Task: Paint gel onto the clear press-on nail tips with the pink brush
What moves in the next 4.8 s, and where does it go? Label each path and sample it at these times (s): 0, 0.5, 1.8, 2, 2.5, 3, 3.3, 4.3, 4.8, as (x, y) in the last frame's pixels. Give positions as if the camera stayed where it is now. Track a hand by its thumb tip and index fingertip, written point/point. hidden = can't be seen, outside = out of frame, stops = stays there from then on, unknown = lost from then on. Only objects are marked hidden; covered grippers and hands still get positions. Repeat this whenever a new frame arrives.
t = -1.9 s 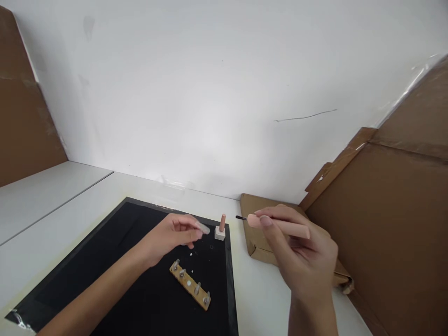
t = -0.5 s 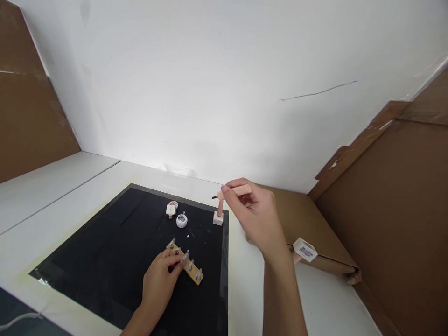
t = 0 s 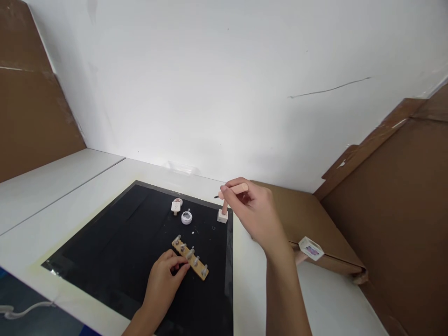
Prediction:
pink gel brush: (234, 190) (230, 191) (232, 189) (232, 188) (230, 188) (232, 186) (239, 185) (211, 190) (209, 190)
white square gel bottle: (176, 206) (176, 206) (176, 206) (176, 206) (177, 203) (174, 178) (182, 154) stops
clear nail tip on metal holder: (197, 260) (196, 260) (179, 222) (181, 227) (180, 223) stops
left hand: (187, 261)/(191, 262) (192, 264)/(198, 258) (180, 225)/(182, 230) (182, 230)/(185, 231) (172, 209)/(179, 199) (178, 186)/(184, 179) (184, 167)/(189, 156) stops
right hand: (224, 187)/(228, 206) (219, 188)/(226, 208) (223, 186)/(229, 204) (222, 186)/(228, 206) (220, 184)/(225, 204) (222, 181)/(223, 203) (228, 181)/(221, 183) (210, 191)/(192, 173) (206, 190)/(193, 175)

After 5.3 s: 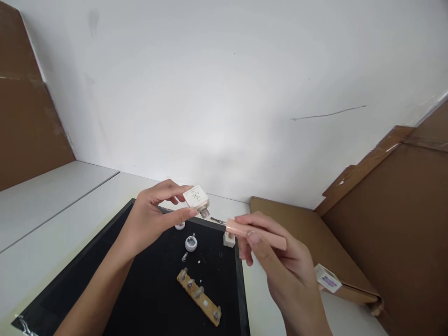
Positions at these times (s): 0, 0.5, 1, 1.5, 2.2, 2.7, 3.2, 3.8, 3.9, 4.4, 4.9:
pink gel brush: (253, 233) (258, 229) (257, 229) (256, 230) (259, 229) (260, 231) (269, 235) (262, 250) (260, 253) (265, 255) (271, 263)
white square gel bottle: (197, 199) (180, 210) (180, 225) (179, 230) (177, 229) (177, 229) hidden hidden hidden hidden hidden
clear nail tip on metal holder: (184, 257) (184, 257) (184, 257) (184, 257) (184, 258) (181, 246) (215, 232) (211, 239) (211, 239) (211, 240) (212, 243)
left hand: (195, 208)/(199, 189) (181, 215)/(182, 206) (179, 230)/(183, 221) (176, 235)/(183, 225) (179, 261)/(185, 256) (185, 248)/(186, 252) (214, 235)/(216, 240) (211, 247)/(217, 256) (211, 246)/(215, 258) (210, 246)/(215, 256) (209, 250)/(213, 255)
right hand: (249, 227)/(232, 224) (252, 214)/(237, 225) (249, 216)/(236, 223) (250, 217)/(236, 224) (252, 215)/(239, 223) (252, 217)/(240, 225) (266, 227)/(250, 219) (252, 241)/(238, 238) (248, 244)/(236, 241) (249, 244)/(240, 250) (246, 249)/(241, 254)

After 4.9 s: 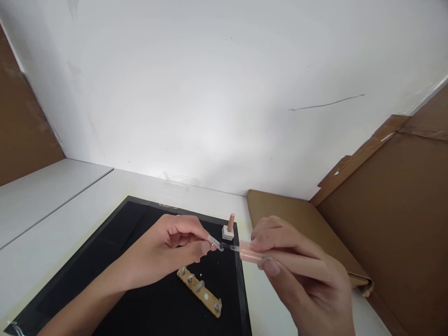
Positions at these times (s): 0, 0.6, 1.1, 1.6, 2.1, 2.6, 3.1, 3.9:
pink gel brush: (280, 261) (272, 260) (280, 267) (266, 273) (265, 259) (271, 256) (262, 259) (266, 252)
left hand: (211, 247)/(216, 253) (208, 247)/(217, 256) (208, 241)/(220, 253) (208, 240)/(219, 253) (206, 242)/(221, 253) (205, 240)/(220, 249) stops
right hand: (251, 247)/(247, 254) (251, 248)/(250, 270) (253, 255)/(250, 265) (250, 257)/(244, 266) (247, 250)/(246, 264) (249, 246)/(245, 260) (248, 248)/(241, 262) (249, 242)/(243, 253)

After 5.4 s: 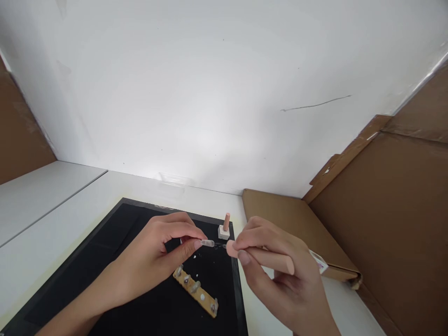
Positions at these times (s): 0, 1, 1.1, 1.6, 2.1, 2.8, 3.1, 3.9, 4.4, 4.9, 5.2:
pink gel brush: (257, 256) (256, 255) (263, 256) (244, 263) (259, 268) (266, 221) (256, 214) (256, 212) (250, 213) (250, 215) (247, 216)
clear nail tip on metal holder: (208, 243) (206, 252) (206, 253) (206, 251) (207, 251) (208, 274) (201, 306) (209, 301) (203, 298) stops
clear nail tip on metal holder: (214, 304) (214, 304) (214, 304) (214, 304) (214, 304) (214, 304) (214, 304) (214, 304) (214, 304) (213, 309) (218, 315)
left hand: (199, 237)/(211, 245) (197, 238)/(214, 246) (196, 238)/(214, 247) (197, 239)/(214, 247) (198, 238)/(213, 246) (202, 271)/(209, 272) (196, 302)/(205, 302) (199, 300)/(206, 296) (195, 299)/(203, 291) (205, 315)/(210, 305) (206, 313)/(218, 306)
right hand: (242, 247)/(237, 258) (242, 245)/(237, 260) (244, 247)/(242, 263) (234, 252)/(226, 260) (238, 257)/(231, 269) (254, 213)/(251, 224) (246, 210)/(246, 226) (246, 210)/(245, 222) (242, 212)/(243, 225) (241, 213)/(242, 226) (238, 214)/(242, 230)

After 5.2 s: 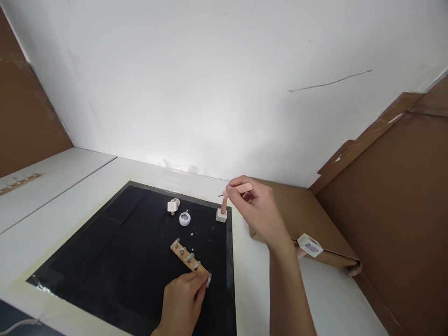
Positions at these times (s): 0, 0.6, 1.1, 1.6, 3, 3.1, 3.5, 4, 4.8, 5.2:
pink gel brush: (237, 189) (242, 189) (242, 189) (236, 189) (233, 204) (238, 202) (229, 190) (222, 190) (217, 189) (220, 194)
clear nail tip on metal holder: (209, 279) (198, 215) (206, 190) (197, 185) (189, 181) (189, 181) (189, 182) (186, 180) (192, 181) (193, 182)
left hand: (200, 280)/(211, 276) (204, 221)/(211, 218) (213, 202)/(212, 203) (203, 195)/(205, 199) (192, 188)/(201, 192) (192, 187)/(199, 192) (192, 189)/(197, 192) (190, 187)/(195, 190) (197, 188)/(200, 191) (198, 188)/(200, 192)
right hand: (229, 188)/(231, 202) (233, 178)/(230, 194) (238, 175)/(228, 187) (228, 185)/(223, 182) (225, 203)/(209, 192) (227, 202)/(213, 190) (223, 189)/(214, 181) (219, 190)/(207, 181) (213, 188)/(204, 187) (215, 191)/(208, 187)

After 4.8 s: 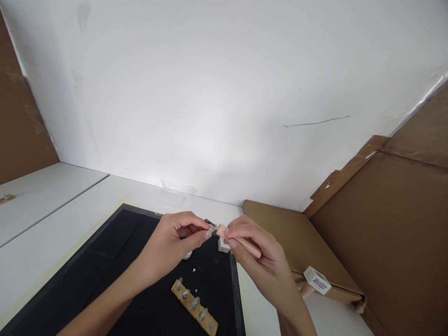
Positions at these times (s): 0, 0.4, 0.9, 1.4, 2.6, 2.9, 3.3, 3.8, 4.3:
pink gel brush: (237, 240) (238, 242) (233, 238) (236, 241) (260, 238) (264, 244) (260, 248) (260, 251) (250, 257)
clear nail tip on metal holder: (211, 231) (210, 230) (210, 229) (211, 229) (210, 227) (209, 228) (209, 228) (209, 231) (208, 240)
left hand: (211, 232)/(214, 235) (211, 231)/(212, 234) (210, 229)/(211, 234) (210, 230)/(213, 235) (208, 228)/(214, 234) (209, 228)/(213, 235) (208, 229)/(212, 237) (207, 231)/(213, 238) (209, 239)/(215, 248)
right hand: (231, 236)/(224, 237) (231, 236)/(226, 234) (228, 235)/(220, 233) (231, 238)/(220, 240) (242, 231)/(237, 227) (249, 236)/(241, 232) (245, 237)/(236, 236) (245, 242)/(236, 239) (231, 247)/(228, 245)

